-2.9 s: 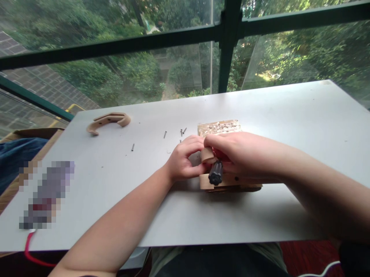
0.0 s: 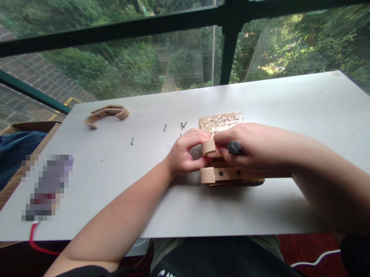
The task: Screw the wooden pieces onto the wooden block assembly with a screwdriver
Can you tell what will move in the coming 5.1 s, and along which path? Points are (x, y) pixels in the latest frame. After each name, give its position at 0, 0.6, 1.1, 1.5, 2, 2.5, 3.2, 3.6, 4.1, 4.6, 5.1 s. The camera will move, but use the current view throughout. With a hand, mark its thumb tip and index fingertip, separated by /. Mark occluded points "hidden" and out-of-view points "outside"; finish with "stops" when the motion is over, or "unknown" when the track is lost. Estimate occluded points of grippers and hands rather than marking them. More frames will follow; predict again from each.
black-handled screwdriver: (233, 148) (229, 143) (230, 143) (230, 143) (230, 144) (230, 143) (230, 142) (230, 142) (229, 140) (229, 140) (231, 137)
right hand: (224, 155)/(229, 156) (219, 154)/(216, 155) (219, 154)/(216, 155) (220, 154)/(218, 156) (218, 154)/(218, 155) (218, 154)/(217, 154) (221, 154)/(217, 155) (220, 154)/(216, 154) (217, 154)/(216, 153) stops

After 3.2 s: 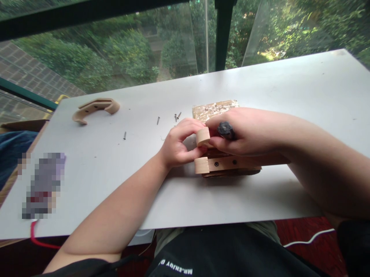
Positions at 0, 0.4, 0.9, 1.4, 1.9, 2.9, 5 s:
black-handled screwdriver: (225, 131) (225, 131) (224, 129) (223, 129) (226, 126) (226, 124) (232, 114)
right hand: (215, 144)/(212, 145) (215, 145)/(211, 145) (212, 145)/(211, 144) (212, 144)/(212, 143) (214, 143)/(211, 141) (212, 140)/(214, 141) (214, 137)/(219, 136)

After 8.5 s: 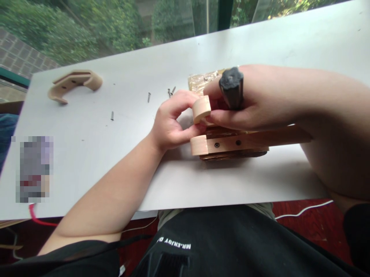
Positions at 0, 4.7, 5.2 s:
black-handled screwdriver: (232, 90) (234, 78) (232, 79)
right hand: (212, 116)/(211, 120) (215, 93)/(214, 118) (209, 101)/(204, 94)

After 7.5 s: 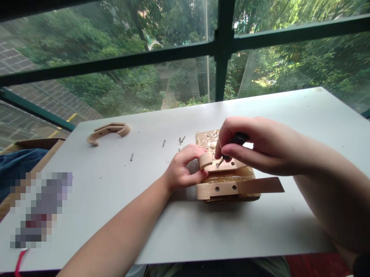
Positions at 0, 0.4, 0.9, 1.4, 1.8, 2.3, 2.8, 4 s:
black-handled screwdriver: (234, 143) (231, 151) (228, 151) (224, 152) (241, 155) (242, 159) (231, 168) (249, 159)
left hand: (209, 174)/(209, 164) (210, 174)/(210, 164) (211, 174)/(209, 163) (210, 173)/(207, 164) (209, 173)/(209, 165) (208, 174)/(208, 164) (183, 148)/(184, 135) (172, 142)/(178, 137)
right hand: (219, 151)/(222, 151) (215, 162)/(223, 163) (208, 163)/(222, 165) (210, 165)/(218, 164) (230, 162)/(231, 163) (232, 166)/(237, 171) (225, 177)/(230, 175) (239, 166)/(245, 167)

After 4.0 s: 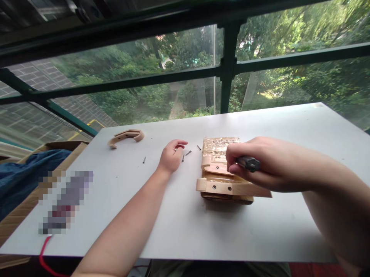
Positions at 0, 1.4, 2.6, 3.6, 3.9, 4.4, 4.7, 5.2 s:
black-handled screwdriver: (247, 163) (268, 139) (245, 153) (245, 150) hidden hidden hidden (240, 147)
left hand: (180, 149)/(186, 144) (215, 161)/(214, 162) (227, 168)/(225, 165) (234, 169)/(230, 164) unknown
right hand: (238, 169)/(243, 170) (265, 152)/(260, 137) (247, 157)/(245, 157) (242, 156)/(240, 153) (241, 166)/(243, 167) (240, 164)/(241, 162) (237, 161)/(237, 160) (241, 152)/(241, 151)

